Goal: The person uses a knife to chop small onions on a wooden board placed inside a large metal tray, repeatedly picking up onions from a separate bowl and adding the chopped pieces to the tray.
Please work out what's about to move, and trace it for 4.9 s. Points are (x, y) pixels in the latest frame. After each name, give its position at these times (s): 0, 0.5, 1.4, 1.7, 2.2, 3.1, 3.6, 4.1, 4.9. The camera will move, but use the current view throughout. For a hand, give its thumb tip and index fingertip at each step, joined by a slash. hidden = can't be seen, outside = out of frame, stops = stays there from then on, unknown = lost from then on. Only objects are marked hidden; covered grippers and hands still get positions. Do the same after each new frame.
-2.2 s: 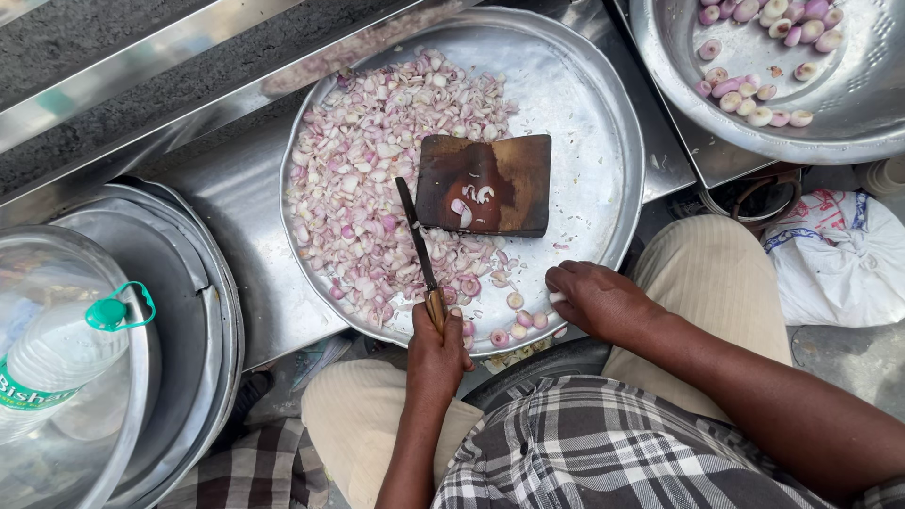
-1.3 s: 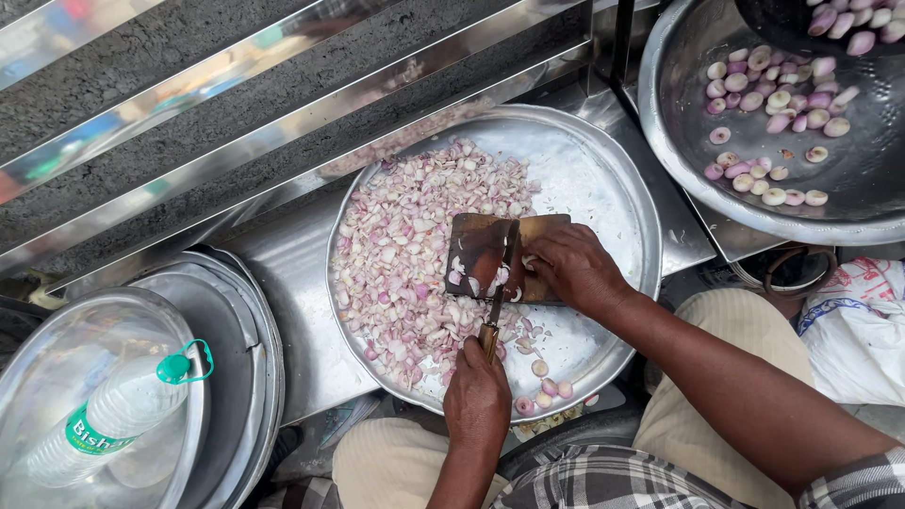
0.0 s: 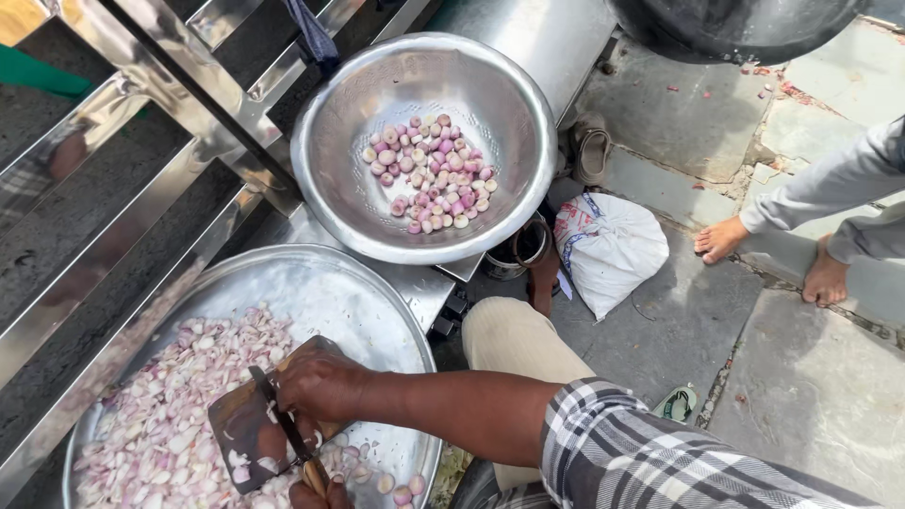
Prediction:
wooden-handled knife: (291, 433) (298, 428) (310, 420) (275, 432) (300, 419) (241, 496) (257, 506) outside (310, 480)
right hand: (297, 401)/(287, 405) (286, 406)/(275, 412) (302, 391)/(297, 394) (304, 394)/(294, 398) (302, 395)/(297, 397) (289, 387)/(272, 385) (366, 474)/(356, 467) (337, 505)/(324, 500) (329, 404)/(315, 398)

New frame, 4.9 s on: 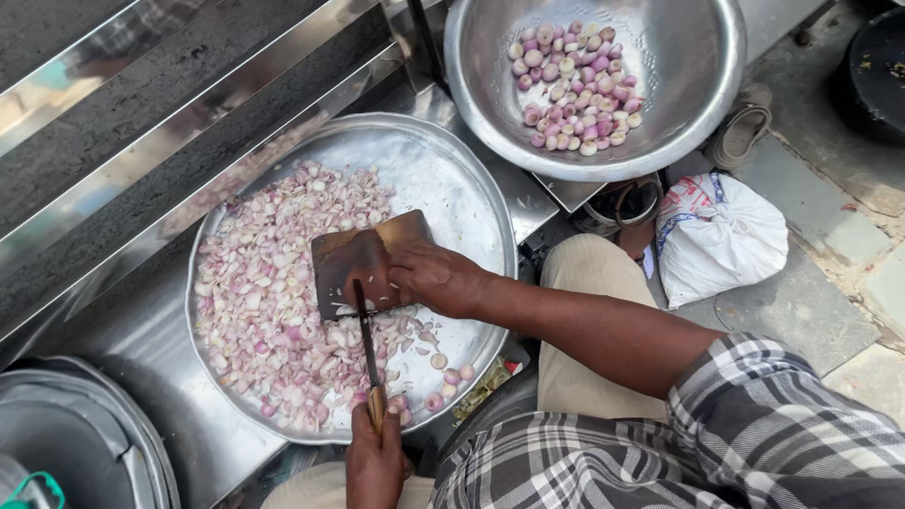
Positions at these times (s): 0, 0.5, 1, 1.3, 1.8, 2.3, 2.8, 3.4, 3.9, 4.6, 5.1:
wooden-handled knife: (369, 355) (363, 344) (358, 333) (354, 327) (372, 308) (376, 312) (377, 309) (372, 306) (379, 307) (323, 350) (280, 379)
small dark wooden cutting board: (375, 266) (375, 266) (375, 266) (375, 266) (375, 266) (375, 266) (375, 266) (375, 266) (375, 266) (364, 289) (366, 283)
right hand: (404, 292)/(393, 283) (374, 311)/(363, 301) (374, 306)/(367, 302) (361, 311)/(353, 309) (376, 289)/(368, 285) (379, 288)/(373, 284) (379, 289)/(369, 286) (382, 289)/(376, 287) (380, 289)/(373, 286) (379, 269)/(358, 263) (374, 380)/(362, 375)

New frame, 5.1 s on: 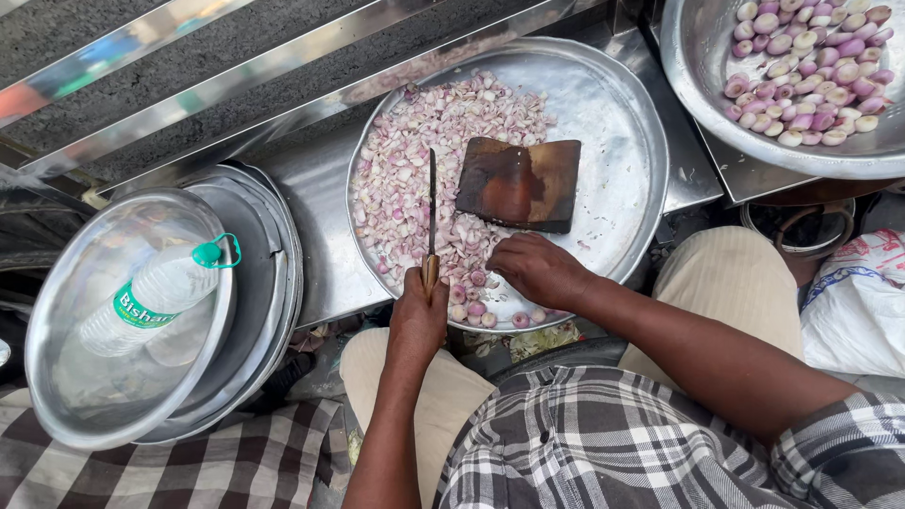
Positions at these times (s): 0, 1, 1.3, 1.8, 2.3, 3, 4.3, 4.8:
wooden-handled knife: (431, 230) (439, 250) (445, 241) (517, 217) (515, 214) (527, 220) (539, 213) (527, 210)
small peeled onion: hidden (485, 300) (529, 230) (528, 199) (522, 201) hidden (536, 193) hidden
left hand: (445, 281)/(430, 280) (453, 301)/(443, 296) (465, 291)/(454, 287) (523, 259)/(513, 266) (521, 264)/(504, 264) (569, 220)/(553, 221) (551, 268)/(542, 272) (536, 262)/(520, 264)
right hand: (501, 268)/(493, 259) (486, 306)/(484, 287) (524, 239)/(519, 222) (535, 200)/(537, 194) (530, 204)/(525, 198) (551, 214)/(544, 210) (545, 203)/(540, 196) (545, 203)/(542, 202)

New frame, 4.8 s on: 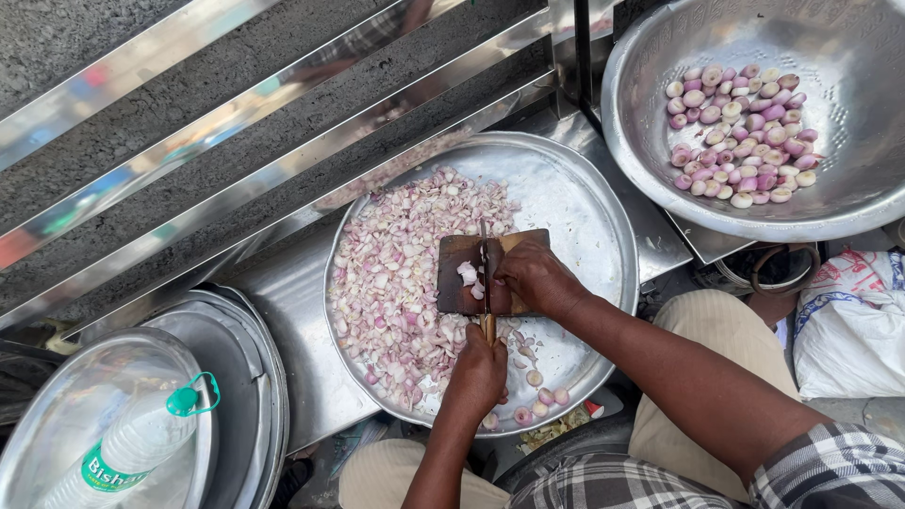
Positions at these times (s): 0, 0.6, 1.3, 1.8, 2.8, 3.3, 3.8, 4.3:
wooden-handled knife: (486, 288) (495, 295) (443, 323) (414, 351) (472, 307) (495, 285) (492, 288) (488, 291)
left hand: (502, 342)/(488, 344) (514, 349)/(501, 347) (468, 383)/(451, 383) (433, 407)/(423, 404) (487, 360)/(478, 364) (517, 334)/(503, 340) unknown
right hand: (502, 279)/(499, 279) (505, 281)/(501, 278) (498, 272)/(491, 260) (479, 376)/(465, 365) (503, 280)/(500, 270) (508, 282)/(500, 278) (490, 283)/(485, 279) (498, 282)/(495, 278)

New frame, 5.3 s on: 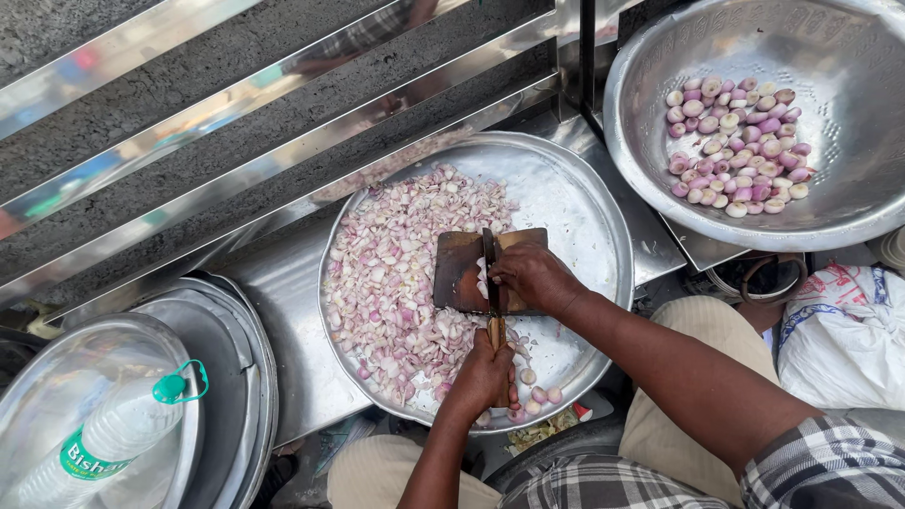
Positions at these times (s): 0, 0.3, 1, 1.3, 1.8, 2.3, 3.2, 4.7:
wooden-handled knife: (492, 293) (477, 285) (494, 295) (479, 293) (464, 298) (424, 331) (397, 358) (448, 345)
left hand: (508, 345)/(500, 344) (494, 340)/(479, 343) (514, 347)/(505, 347) (502, 346)/(490, 349) (486, 358)/(472, 355) (453, 388)/(437, 387) (425, 414)/(407, 404) (466, 401)/(454, 394)
right hand: (499, 280)/(493, 276) (498, 282)/(492, 280) (501, 279)/(497, 278) (504, 276)/(495, 274) (518, 258)/(497, 237) (510, 252)/(494, 236) (463, 381)/(453, 364) (501, 282)/(499, 274)

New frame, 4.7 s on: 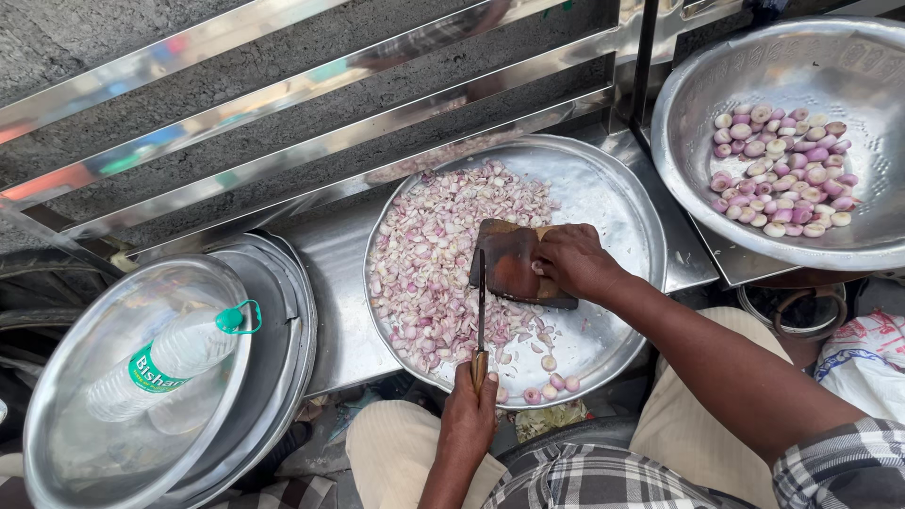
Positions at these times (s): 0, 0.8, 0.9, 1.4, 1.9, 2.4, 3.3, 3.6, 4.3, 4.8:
wooden-handled knife: (481, 321) (524, 268) (524, 271) (526, 273) (530, 277) (516, 274) (502, 286) (476, 305) (413, 323) (416, 323)
left hand: (492, 373)/(480, 368) (529, 315)/(515, 314) (529, 320)/(515, 322) (534, 324)/(519, 326) (538, 330)/(524, 327) (524, 324)/(508, 320) (518, 334)/(506, 337) (494, 361)/(477, 359) (444, 369)/(434, 366) (444, 372)/(435, 366)
right hand: (538, 269)/(537, 262) (537, 267)/(534, 259) (537, 266)/(535, 260) (535, 266)/(533, 261) (538, 267)/(535, 263) (541, 268)/(535, 265) (538, 264)/(533, 260) (535, 257)/(527, 250) (501, 364)/(485, 355) (488, 345)/(475, 318)

